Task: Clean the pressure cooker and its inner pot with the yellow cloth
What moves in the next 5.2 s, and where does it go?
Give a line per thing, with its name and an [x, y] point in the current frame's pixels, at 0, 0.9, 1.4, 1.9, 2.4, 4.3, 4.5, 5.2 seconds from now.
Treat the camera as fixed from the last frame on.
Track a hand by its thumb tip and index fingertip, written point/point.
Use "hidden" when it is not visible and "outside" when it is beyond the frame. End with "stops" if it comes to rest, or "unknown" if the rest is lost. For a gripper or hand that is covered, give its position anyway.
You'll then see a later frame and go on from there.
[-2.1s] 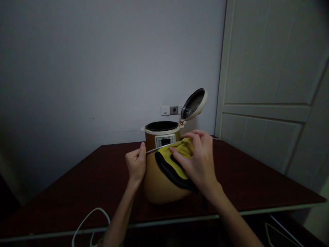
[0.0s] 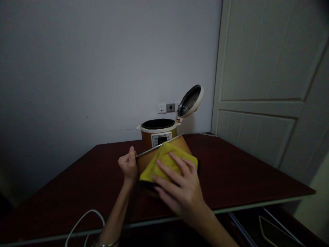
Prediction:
golden inner pot: [159, 165] [162, 173] [165, 174] [163, 181] [161, 177] [167, 181] [165, 183] [159, 181]
yellow cloth with dark backing: [166, 165] [192, 150] [197, 155] [197, 170] [176, 176] hidden [178, 141] [200, 179]
left hand: [133, 148]/[133, 162] [127, 149]/[127, 163] [125, 146]/[125, 162] [124, 146]/[136, 153] [141, 156]/[148, 159] [127, 151]/[123, 167] [124, 150]/[122, 165] [122, 151]/[118, 167]
right hand: [162, 183]/[156, 176] [197, 147]/[184, 147] [190, 139]/[182, 136] [193, 146]/[188, 147] [175, 155]/[173, 155] unknown

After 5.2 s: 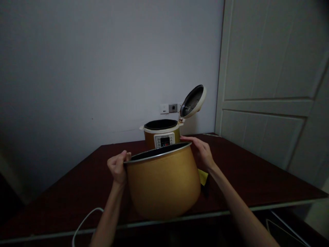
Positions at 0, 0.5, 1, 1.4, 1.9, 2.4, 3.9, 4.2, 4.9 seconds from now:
golden inner pot: [162, 181] [167, 188] [172, 184] [164, 177] [159, 169] [162, 164] [170, 162] [168, 156] [166, 159]
yellow cloth with dark backing: [204, 180] [204, 180] [204, 180] [204, 180] [199, 172] [204, 164] hidden [206, 145] [205, 145]
left hand: [126, 151]/[123, 167] [126, 147]/[135, 156] [144, 157]/[146, 174] [130, 151]/[130, 169] [131, 147]/[131, 162] [135, 142]/[136, 155] [133, 142]/[137, 151] unknown
right hand: [194, 140]/[185, 140] [192, 130]/[196, 147] [168, 148]/[179, 161] [203, 142]/[200, 140] [186, 182]/[182, 173] [205, 166]/[204, 161] unknown

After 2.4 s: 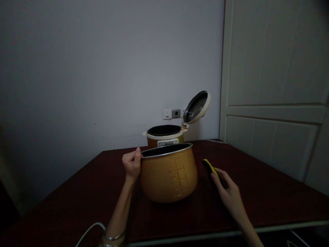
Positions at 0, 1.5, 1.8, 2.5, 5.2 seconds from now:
golden inner pot: [168, 173] [176, 171] [174, 164] [171, 168] [174, 178]
yellow cloth with dark backing: [212, 173] hidden [214, 152] [214, 153] hidden

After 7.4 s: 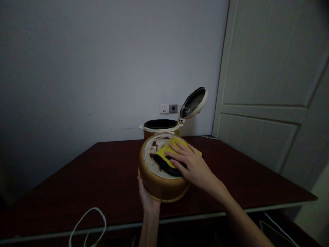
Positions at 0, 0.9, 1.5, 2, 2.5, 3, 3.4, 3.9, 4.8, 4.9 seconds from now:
golden inner pot: [164, 169] [168, 171] [168, 167] [165, 163] [184, 157] [176, 113] [163, 104] [160, 105] [162, 110] [162, 111]
yellow cloth with dark backing: [172, 155] [153, 155] [194, 149] [191, 166] stops
left hand: [142, 176]/[148, 168] [143, 176]/[147, 166] [140, 177]/[144, 167] [134, 166]/[140, 158] [142, 152]/[139, 155] [142, 101]/[146, 108] [138, 92]/[140, 97] [145, 102]/[147, 96] [151, 110]/[150, 105] [151, 111]/[150, 106]
right hand: [171, 160]/[164, 153] [154, 159]/[147, 152] [196, 154]/[194, 148] [196, 137]/[186, 148] [209, 132]/[193, 146] [208, 102]/[194, 102] [187, 107]/[183, 94] [176, 110]/[179, 98] [174, 112]/[176, 102] [174, 112]/[175, 103]

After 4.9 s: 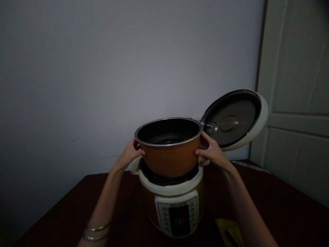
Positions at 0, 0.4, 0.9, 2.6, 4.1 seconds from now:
golden inner pot: [169, 147] [166, 151] [166, 153] [168, 158] [169, 162]
left hand: [146, 152]/[147, 134] [145, 155]/[145, 140] [146, 158]/[146, 140] [146, 147]/[151, 144] [146, 163]/[149, 164]
right hand: [194, 152]/[192, 126] [191, 155]/[188, 131] [189, 158]/[191, 129] [192, 134]/[184, 139] [192, 152]/[186, 151]

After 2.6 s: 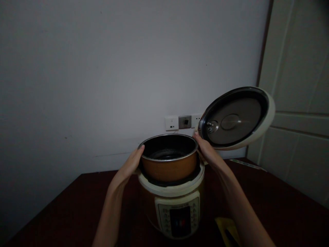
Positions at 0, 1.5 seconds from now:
left hand: [145, 145]/[150, 143] [145, 162]/[148, 164]
right hand: [194, 133]/[185, 137] [192, 151]/[186, 150]

